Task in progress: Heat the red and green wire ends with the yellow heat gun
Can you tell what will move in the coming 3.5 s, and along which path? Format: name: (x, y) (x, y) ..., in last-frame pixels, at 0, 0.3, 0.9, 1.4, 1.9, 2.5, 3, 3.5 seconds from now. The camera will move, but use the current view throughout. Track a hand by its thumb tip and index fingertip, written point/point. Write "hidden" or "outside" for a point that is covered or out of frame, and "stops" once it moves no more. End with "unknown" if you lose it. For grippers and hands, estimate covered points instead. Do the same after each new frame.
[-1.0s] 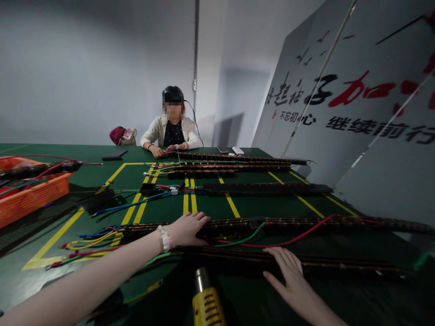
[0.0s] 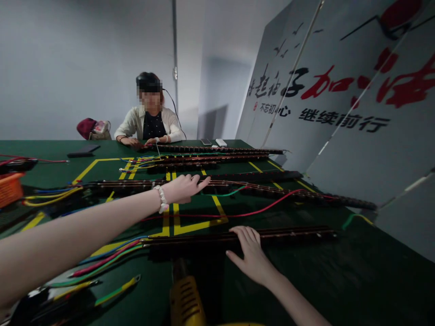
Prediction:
long black strip with red and green wires: (231, 188) (237, 168) (251, 171) (255, 208) (246, 227) (237, 232) (244, 243) (231, 227)
shorter black strip with multicolored wires: (237, 239) (221, 228) (207, 215) hidden hidden (209, 201) stops
left hand: (188, 196)/(210, 179) (202, 171)/(220, 157) (219, 181)/(232, 157) (212, 226)/(220, 193) unknown
right hand: (229, 250)/(230, 233) (207, 241)/(211, 226) (197, 222)/(198, 200) (235, 217)/(210, 205) (222, 240)/(216, 238) (216, 242)/(210, 243) (233, 247)/(221, 243) (212, 232)/(205, 231)

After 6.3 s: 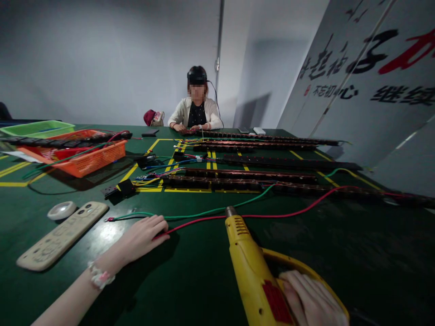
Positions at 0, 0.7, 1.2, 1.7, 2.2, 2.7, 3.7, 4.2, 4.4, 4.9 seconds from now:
yellow heat gun: (257, 276) (218, 287) (146, 302) (162, 302) (143, 300) (87, 313) (158, 298) (196, 292) (183, 298) (115, 318)
left hand: (168, 234)/(166, 233) (119, 215)/(112, 229) (104, 212)/(95, 224) unknown
right hand: (286, 287)/(280, 278) outside/(231, 269) outside/(164, 275) (199, 321)/(196, 282) (175, 318)/(173, 289) outside/(130, 299) (191, 315)/(198, 291) (225, 316)/(234, 291) (211, 325)/(223, 297) outside/(162, 309)

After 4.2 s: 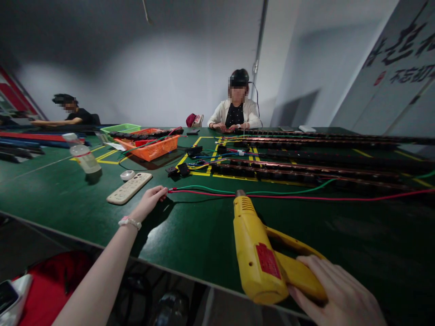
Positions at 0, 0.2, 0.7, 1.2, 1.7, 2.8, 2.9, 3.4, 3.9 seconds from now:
yellow heat gun: (260, 252) (250, 251) (196, 251) (164, 249) (180, 249) (236, 255) (228, 254) (184, 251) (168, 251)
right hand: (292, 281)/(299, 263) (280, 280)/(289, 263) (221, 275)/(228, 259) (185, 277)/(198, 259) (201, 281)/(214, 258) (269, 283)/(275, 268) (260, 279)/(266, 267) (209, 275)/(219, 263) (187, 281)/(203, 262)

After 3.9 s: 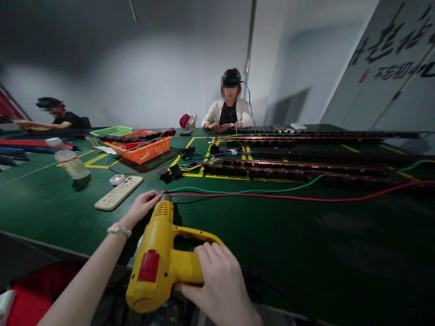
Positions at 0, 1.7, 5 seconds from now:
yellow heat gun: (156, 257) (219, 265) (186, 257)
right hand: (177, 288)/(194, 266) (244, 290)/(256, 264) (211, 275)/(207, 251)

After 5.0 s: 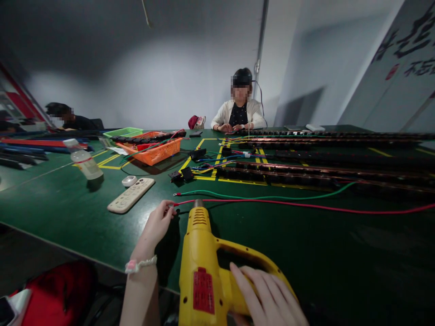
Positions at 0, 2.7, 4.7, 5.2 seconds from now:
yellow heat gun: (205, 274) (220, 275) hidden hidden
right hand: (236, 299)/(228, 268) (267, 303)/(270, 271) unknown

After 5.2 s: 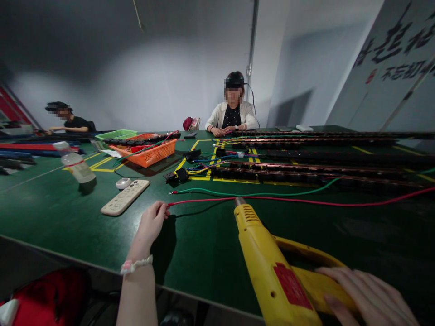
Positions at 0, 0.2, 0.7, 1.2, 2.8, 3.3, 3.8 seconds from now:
yellow heat gun: hidden hidden (224, 265) (188, 270) hidden hidden hidden

